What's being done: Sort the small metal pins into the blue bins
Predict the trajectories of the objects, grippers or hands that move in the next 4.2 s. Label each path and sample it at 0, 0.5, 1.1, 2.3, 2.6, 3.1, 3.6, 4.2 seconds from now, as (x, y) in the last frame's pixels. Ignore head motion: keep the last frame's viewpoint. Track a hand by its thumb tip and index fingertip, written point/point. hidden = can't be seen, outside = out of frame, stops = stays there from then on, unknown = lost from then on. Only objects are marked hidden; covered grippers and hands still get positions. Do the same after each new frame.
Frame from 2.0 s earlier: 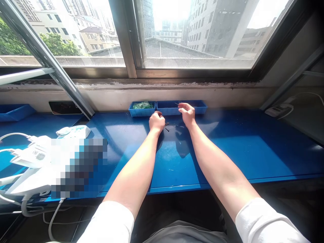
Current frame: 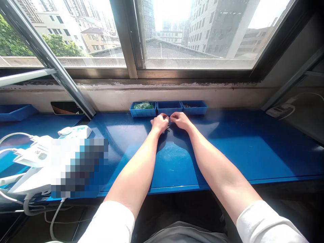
small metal pin: (168, 127) (168, 127) (168, 127) (168, 127) (168, 127) (168, 126) (169, 118) (168, 118)
right hand: (171, 119)/(170, 119) (171, 117)/(170, 115) (170, 117)/(170, 116) (173, 116)/(173, 105) (173, 118)/(175, 103) (171, 127)/(169, 125) (171, 117)/(171, 119) (174, 120)/(168, 117)

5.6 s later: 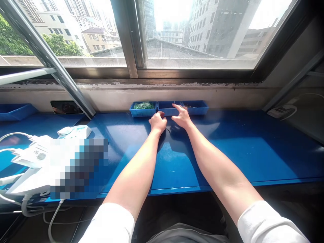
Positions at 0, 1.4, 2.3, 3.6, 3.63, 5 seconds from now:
small metal pin: (168, 130) (169, 121) (170, 119) (170, 117) (170, 117) hidden
left hand: (165, 118)/(165, 114) (165, 118)/(167, 115) (170, 119)/(170, 118) (172, 117)/(171, 117) (172, 116)/(171, 116) (164, 118)/(167, 117)
right hand: (174, 117)/(172, 105) (171, 122)/(170, 123) (178, 105)/(171, 111) (174, 115)/(172, 116) (174, 114)/(172, 115) (169, 99)/(172, 101)

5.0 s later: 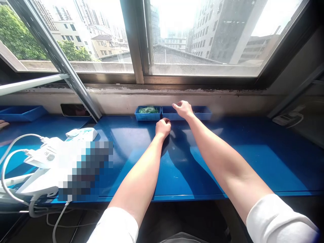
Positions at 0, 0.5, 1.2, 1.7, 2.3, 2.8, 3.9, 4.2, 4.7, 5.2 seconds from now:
blue plastic bin: (148, 114) (148, 114) (148, 114) (148, 114) (148, 114) (145, 119) (176, 130) (176, 125) (178, 123) (178, 123)
bunch of green plastic bags: (148, 110) (148, 110) (148, 110) (148, 110) (148, 110) (146, 115) (176, 125) stops
left hand: (168, 122)/(171, 121) (165, 115)/(165, 114) (157, 129)/(155, 126) (159, 130)/(152, 121) (152, 126)/(146, 113) (151, 122)/(146, 122) (166, 127)/(161, 134) (166, 123)/(160, 129) (167, 124)/(165, 123) (165, 129)/(163, 124)
right hand: (173, 104)/(177, 105) (195, 120)/(195, 121) (191, 128)/(194, 125) (191, 128)/(193, 126) (191, 128)/(191, 127) (191, 129)/(191, 127) (187, 121)/(189, 128) (187, 120)/(190, 127) (187, 120)/(192, 123) (185, 123)/(191, 123)

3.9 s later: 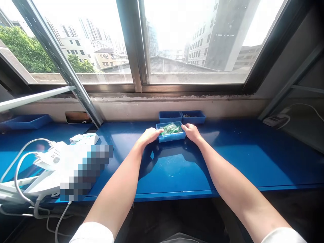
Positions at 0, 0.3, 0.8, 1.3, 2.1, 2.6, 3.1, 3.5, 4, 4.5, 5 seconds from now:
blue plastic bin: (171, 132) (171, 128) (172, 126) (172, 126) (172, 125) (173, 129) (174, 128) (175, 125) (174, 117) (153, 116) (141, 124)
bunch of green plastic bags: (171, 128) (171, 127) (172, 127) (172, 127) (172, 133) (172, 139) stops
left hand: (163, 130)/(158, 137) (162, 127)/(157, 133) (164, 128)/(162, 128) (162, 133)/(160, 128) (158, 134)/(158, 132) (158, 135)/(158, 135) (156, 132)/(158, 133) (158, 130)/(159, 129) (161, 124)/(159, 118) (141, 119)/(141, 120) (129, 124)/(130, 127)
right hand: (182, 125)/(184, 131) (182, 124)/(185, 130) (182, 123)/(186, 127) (180, 126)/(185, 127) (186, 133)/(185, 128) (183, 133)/(182, 130) (182, 131)/(187, 129) (184, 128)/(186, 127) (184, 124)/(186, 123) (178, 127)/(178, 120) (184, 124)/(186, 123)

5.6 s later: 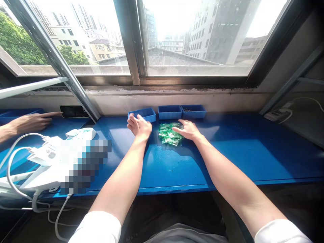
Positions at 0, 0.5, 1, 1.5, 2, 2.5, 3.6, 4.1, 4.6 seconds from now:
blue plastic bin: (170, 112) (170, 112) (170, 112) (170, 112) (170, 112) (172, 109) (176, 114) (173, 118) (172, 118)
bunch of small metal pins: hidden hidden hidden hidden hidden hidden (179, 120) (177, 125) (176, 127)
left hand: (148, 122)/(141, 117) (154, 123)/(147, 115) (151, 122)/(144, 112) (151, 119)/(146, 111) (163, 118)/(164, 112) (163, 114)/(164, 114) (165, 122)/(167, 118) (178, 143)/(176, 122) (176, 143)/(174, 124)
right hand: (173, 128)/(178, 120) (170, 133)/(174, 121) (170, 133)/(173, 123) (170, 131)/(172, 122) (172, 127)/(174, 120) (172, 126)/(175, 120) (186, 113)/(183, 113) (181, 120)/(184, 115) unknown

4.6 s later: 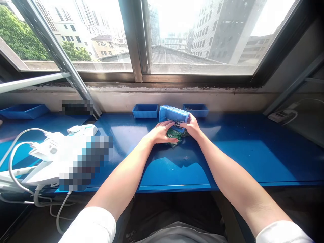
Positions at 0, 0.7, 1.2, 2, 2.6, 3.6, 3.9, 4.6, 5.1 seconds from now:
blue plastic bin: (174, 116) (172, 116) (171, 116) (171, 117) (174, 118) (184, 111) (187, 111) (184, 114) (183, 118)
bunch of green plastic bags: (175, 135) (175, 135) (175, 135) (175, 135) (175, 135) (175, 135) (175, 135) (171, 134) (168, 139)
left hand: (178, 142)/(176, 123) (177, 141)/(176, 122) (177, 141)/(175, 122) (177, 141)/(178, 124) (176, 142)/(176, 127) (158, 120)/(160, 119) (158, 119)/(158, 116) (170, 132)/(167, 124) (168, 135)/(167, 127)

